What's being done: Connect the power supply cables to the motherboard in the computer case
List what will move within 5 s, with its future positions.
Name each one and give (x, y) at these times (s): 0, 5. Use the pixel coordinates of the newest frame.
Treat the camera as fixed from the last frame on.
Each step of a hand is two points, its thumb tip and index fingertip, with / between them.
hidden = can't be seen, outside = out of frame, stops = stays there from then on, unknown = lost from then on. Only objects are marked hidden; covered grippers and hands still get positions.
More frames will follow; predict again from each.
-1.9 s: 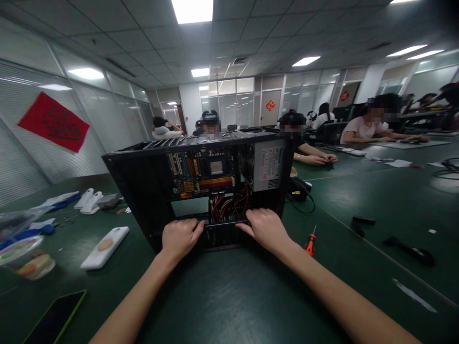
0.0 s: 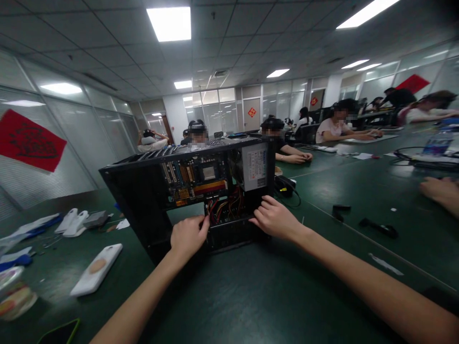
left hand: (208, 218)/(204, 228) (183, 212)/(181, 215)
right hand: (251, 218)/(259, 217) (180, 304)/(186, 275)

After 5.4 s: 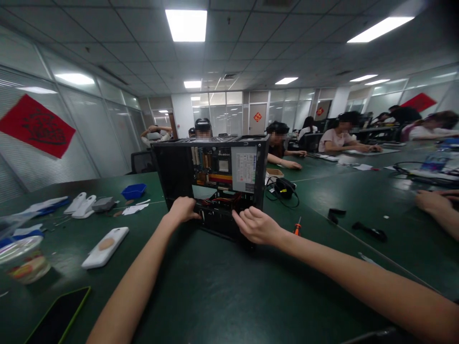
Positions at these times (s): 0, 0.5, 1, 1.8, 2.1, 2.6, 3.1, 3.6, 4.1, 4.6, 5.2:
multicolored power cable bundle with connector: (221, 201) (221, 201) (221, 201) (222, 201) (212, 196) (240, 190) (248, 196) (244, 195) (241, 196) (233, 199) (228, 193)
left hand: (200, 217)/(191, 209) (209, 218)/(200, 211) (210, 219)/(201, 213) (203, 212)/(206, 208) (205, 206)/(205, 205) (224, 212)/(228, 188) (225, 212)/(232, 190) (225, 206)/(230, 182) (221, 205)/(226, 180) (219, 206)/(227, 184) (216, 207)/(225, 186)
right hand: (239, 227)/(234, 213) (249, 206)/(253, 206) (248, 209)/(249, 205) (225, 207)/(223, 199) (206, 205)/(208, 203) (232, 183)/(242, 193) (224, 205)/(228, 205) (221, 205)/(226, 205) (219, 191)/(228, 202) (219, 201)/(223, 206) (217, 204)/(216, 205)

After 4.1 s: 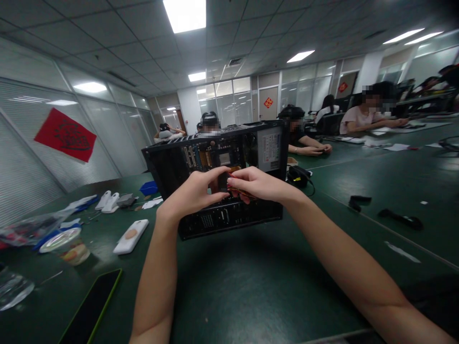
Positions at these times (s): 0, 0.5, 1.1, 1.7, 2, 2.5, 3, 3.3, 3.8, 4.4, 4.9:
multicolored power cable bundle with connector: (234, 184) (229, 187) (224, 187) (236, 181) (236, 182) (227, 181) (231, 190) stops
left hand: (227, 196)/(231, 170) (225, 197)/(232, 175) (223, 197)/(230, 177) (226, 179)/(230, 165) (227, 172)/(230, 166) (221, 173)/(222, 167) (225, 184)/(224, 186) stops
right hand: (223, 182)/(234, 193) (224, 192)/(229, 197) (223, 195)/(222, 196) (227, 174)/(230, 177) (227, 170)/(227, 170) (233, 176)/(225, 164) (241, 183)/(239, 180) (240, 186)/(239, 184) (241, 188)/(239, 187) (241, 187)/(238, 185) (235, 184)/(233, 183)

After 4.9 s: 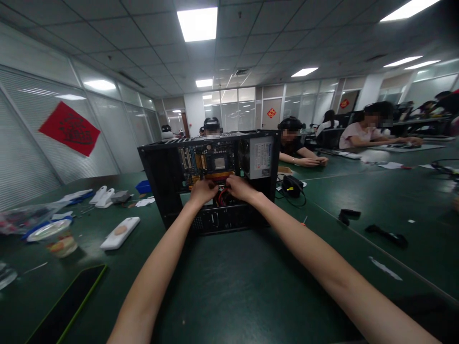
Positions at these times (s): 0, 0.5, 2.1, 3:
left hand: (217, 187)/(216, 188) (218, 191)/(216, 195) (218, 187)/(217, 190) (213, 188)/(209, 199)
right hand: (229, 188)/(227, 187) (226, 188)/(225, 185) (230, 187)/(228, 187) (251, 204)/(254, 208)

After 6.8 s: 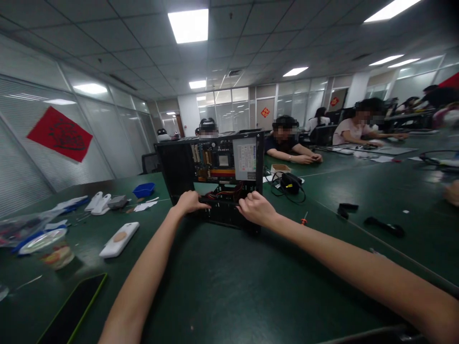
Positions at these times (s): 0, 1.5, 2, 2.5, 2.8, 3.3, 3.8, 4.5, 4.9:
multicolored power cable bundle with connector: (225, 195) (209, 194) (220, 189) (219, 191) (219, 187) (225, 189) (227, 189) (234, 179) (231, 184)
left hand: (211, 207)/(199, 204) (215, 202)/(210, 202) (220, 204)/(224, 192) (219, 206)/(225, 188) (217, 198)/(223, 177) (223, 199)/(229, 175) (225, 199)/(230, 175) (225, 183)/(224, 161) (221, 179)/(223, 172)
right hand: (238, 206)/(246, 206) (210, 197)/(212, 193) (218, 197)/(232, 198) (216, 200)/(225, 201) (218, 190)/(226, 197) (220, 194)/(223, 197) (222, 194)/(223, 196) (226, 178)/(226, 178) (225, 171)/(221, 176)

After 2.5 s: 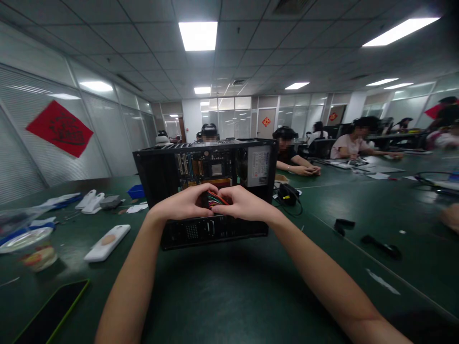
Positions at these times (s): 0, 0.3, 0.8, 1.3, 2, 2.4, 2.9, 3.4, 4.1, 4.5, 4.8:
multicolored power cable bundle with connector: (215, 200) (216, 195) (221, 199) (223, 199) (231, 190) (228, 193) (222, 199) (220, 203) stops
left hand: (214, 215)/(221, 197) (213, 207)/(221, 186) (219, 209)/(226, 184) (221, 209)/(227, 184) (222, 192)/(222, 170) (218, 187)/(220, 180) (215, 192)/(218, 191) (213, 197)/(216, 195) stops
right hand: (211, 210)/(221, 210) (214, 199)/(222, 207) (216, 204)/(219, 207) (218, 204)/(219, 205) (223, 187)/(224, 187) (223, 180)/(218, 184) (227, 193)/(223, 191) (230, 198)/(228, 197) stops

